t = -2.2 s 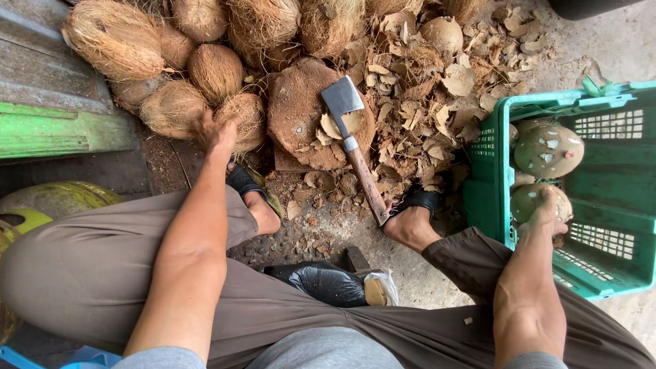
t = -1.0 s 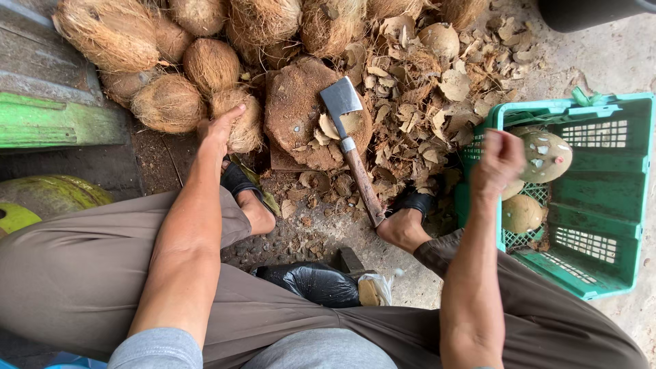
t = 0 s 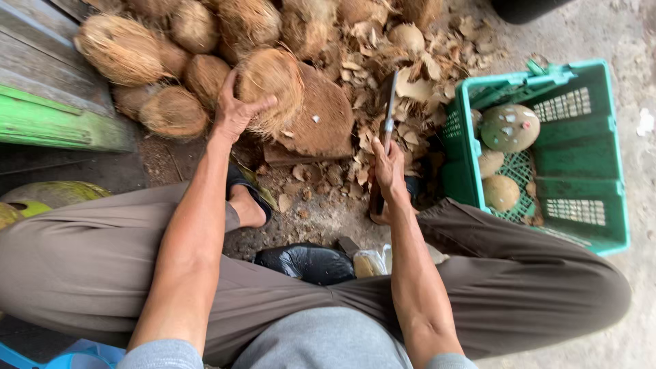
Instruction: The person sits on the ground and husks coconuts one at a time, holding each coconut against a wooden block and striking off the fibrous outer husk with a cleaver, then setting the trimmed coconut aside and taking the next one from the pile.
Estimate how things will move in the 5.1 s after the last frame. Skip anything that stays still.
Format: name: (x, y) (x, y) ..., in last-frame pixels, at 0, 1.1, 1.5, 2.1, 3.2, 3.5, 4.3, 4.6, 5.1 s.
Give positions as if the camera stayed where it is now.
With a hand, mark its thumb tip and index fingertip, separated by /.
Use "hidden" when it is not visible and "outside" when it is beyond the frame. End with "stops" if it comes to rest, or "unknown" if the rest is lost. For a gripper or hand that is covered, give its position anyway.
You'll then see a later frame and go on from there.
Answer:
wooden-handled cleaver: (388, 125) (333, 142) (331, 142) (341, 143) (403, 115) (336, 146) (352, 125) (341, 148) (335, 156)
brown fibrous coconut: (270, 90) (286, 114) (287, 117) (291, 118) (297, 123) stops
left hand: (276, 101)/(235, 65) (276, 102)/(270, 91) (267, 88)/(265, 113) (261, 90)/(260, 119) (275, 87)/(273, 108) (277, 88)/(275, 105) (262, 96)/(263, 114) (263, 107)/(266, 122) (265, 105)/(266, 121)
right hand: (374, 140)/(376, 151) (328, 166)/(340, 178) (324, 165)/(336, 171) (328, 163)/(332, 173) (364, 140)/(364, 159) (323, 163)/(329, 172) (339, 144)/(345, 156) (328, 157)/(329, 167) (321, 172)/(325, 181)

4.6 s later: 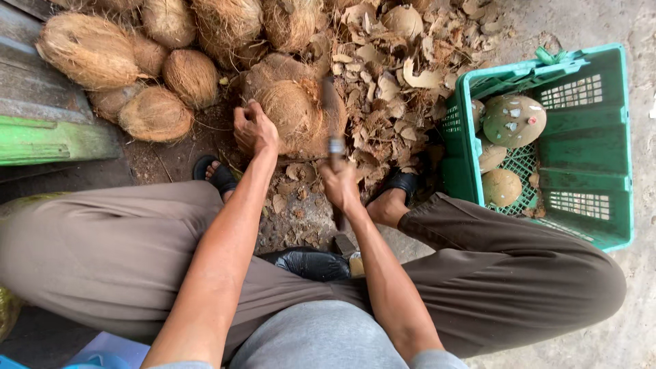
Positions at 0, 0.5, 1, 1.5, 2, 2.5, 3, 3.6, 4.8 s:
wooden-handled cleaver: (335, 146) (330, 151) (329, 132) (388, 113) (354, 127) (338, 140) (357, 129) (336, 134) (417, 95)
brown fibrous coconut: (286, 117) (287, 118) (281, 107) (281, 107) (292, 110) (288, 111) (292, 111) (287, 112) (293, 99)
left hand: (252, 100)/(256, 116) (254, 99)/(256, 115) (299, 106)/(276, 73) (265, 80)/(260, 93) (285, 84)/(273, 84) (295, 77)/(279, 72) (291, 80)/(284, 82) (292, 83)/(284, 82) (272, 78)/(244, 88)
right hand: (322, 154)/(323, 165) (316, 168)/(320, 177) (329, 154)/(339, 155) (379, 140)/(391, 144) (340, 143)/(347, 154) (322, 154)/(332, 171) (330, 141)/(335, 154) (321, 154)/(331, 166) (386, 115)/(388, 106)

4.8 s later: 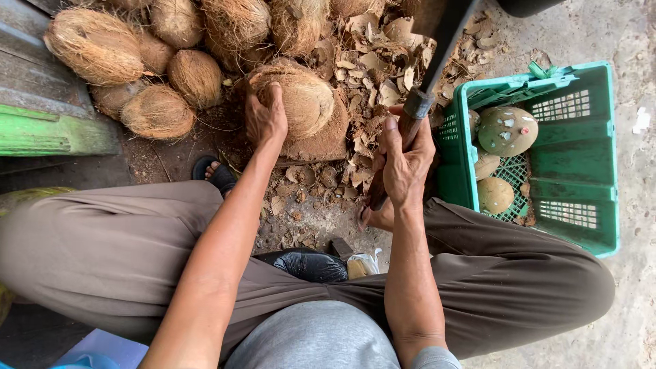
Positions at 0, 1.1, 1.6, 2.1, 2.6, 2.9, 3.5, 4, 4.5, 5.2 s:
wooden-handled cleaver: (418, 100) (433, 98) (436, 92) (423, 104) (406, 114) (365, 114) (345, 124) (357, 127) (400, 126) (338, 148)
left hand: (274, 82)/(246, 90) (291, 76)/(278, 76) (292, 79)/(284, 78) (293, 81)/(291, 81) (293, 82)/(290, 79) (288, 83)/(286, 82) (315, 104)/(296, 65) (295, 87)/(264, 87) (289, 84)/(269, 88) (298, 86)/(283, 86)
right hand: (388, 119)/(389, 110) (387, 120)/(381, 141) (387, 114)/(386, 140) (367, 122)/(372, 140) (358, 125)/(359, 143) (343, 140)/(349, 153) (335, 149)/(339, 151) (337, 143)/(337, 157) (353, 135)/(351, 146) (321, 166)/(330, 183)

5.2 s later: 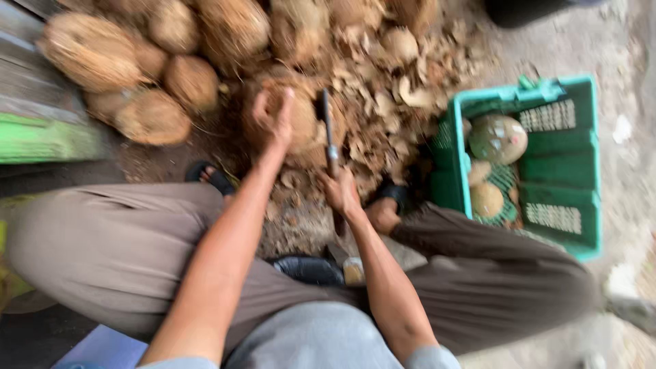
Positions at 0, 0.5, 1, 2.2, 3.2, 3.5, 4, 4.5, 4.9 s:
wooden-handled cleaver: (332, 152) (326, 150) (428, 121) (435, 105) (402, 122) (366, 120) (325, 143) (341, 141) (416, 117)
left hand: (293, 90)/(278, 89) (296, 100)/(264, 72) (281, 81)/(263, 76) (286, 77)/(270, 77) (279, 78)/(271, 84) (277, 83)/(276, 93) (275, 81)/(262, 87) (276, 81)/(263, 79) (277, 88)/(270, 94)
right hand: (315, 170)/(325, 186) (313, 168)/(324, 182) (374, 134)/(374, 154) (386, 125)/(379, 143) (356, 132)/(355, 152) (342, 142)/(343, 156) (312, 158)/(320, 163) (324, 147)/(322, 156) (363, 133)/(360, 152)

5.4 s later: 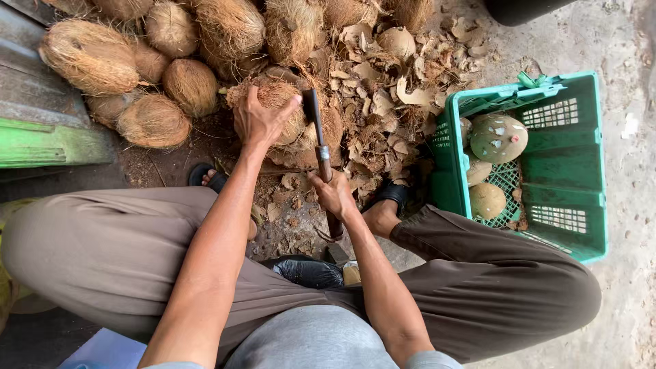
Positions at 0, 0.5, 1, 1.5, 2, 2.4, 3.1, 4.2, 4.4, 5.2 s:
wooden-handled cleaver: (322, 152) (372, 129) (319, 150) (325, 142) (315, 155) (368, 131) (315, 146) (368, 122) (313, 154) (308, 145)
left hand: (296, 98)/(254, 87) (276, 99)/(250, 97) (277, 99)/(260, 101) (295, 113)/(261, 74) (285, 91)/(240, 86) (269, 92)/(237, 97) (263, 92)/(231, 94) (259, 95)/(251, 100) (259, 90)/(252, 97) (256, 93)/(246, 98)
right hand: (311, 176)/(318, 185) (334, 143)/(333, 157) (308, 161)/(314, 176) (312, 163)/(319, 169) (304, 171)/(305, 182) (329, 146)/(329, 158) (306, 174)/(312, 186) (339, 139)/(339, 160) (311, 177)/(315, 188) (304, 166)/(313, 177)

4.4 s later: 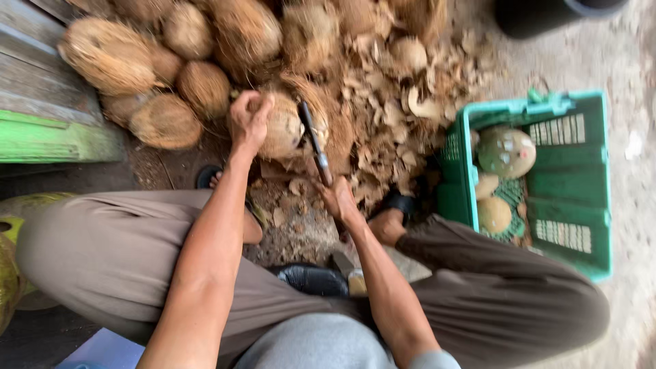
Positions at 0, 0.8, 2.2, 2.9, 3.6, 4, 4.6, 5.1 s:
wooden-handled cleaver: (321, 160) (317, 151) (333, 156) (357, 140) stops
brown fibrous coconut: (276, 124) (275, 122) (272, 124) (275, 124) (270, 114) stops
left hand: (271, 95)/(262, 101) (267, 98)/(256, 102) (248, 102)/(253, 114) (312, 118)/(275, 95) (287, 117)/(269, 86) (291, 114)/(268, 86) (295, 122)/(263, 87) (294, 106)/(263, 93)
right hand: (317, 183)/(320, 194) (311, 172)/(319, 183) (312, 166)/(319, 182) (351, 160)/(365, 149) (300, 126)/(303, 124) (298, 138)/(297, 143) (291, 144)/(296, 151) (289, 173)/(289, 182)

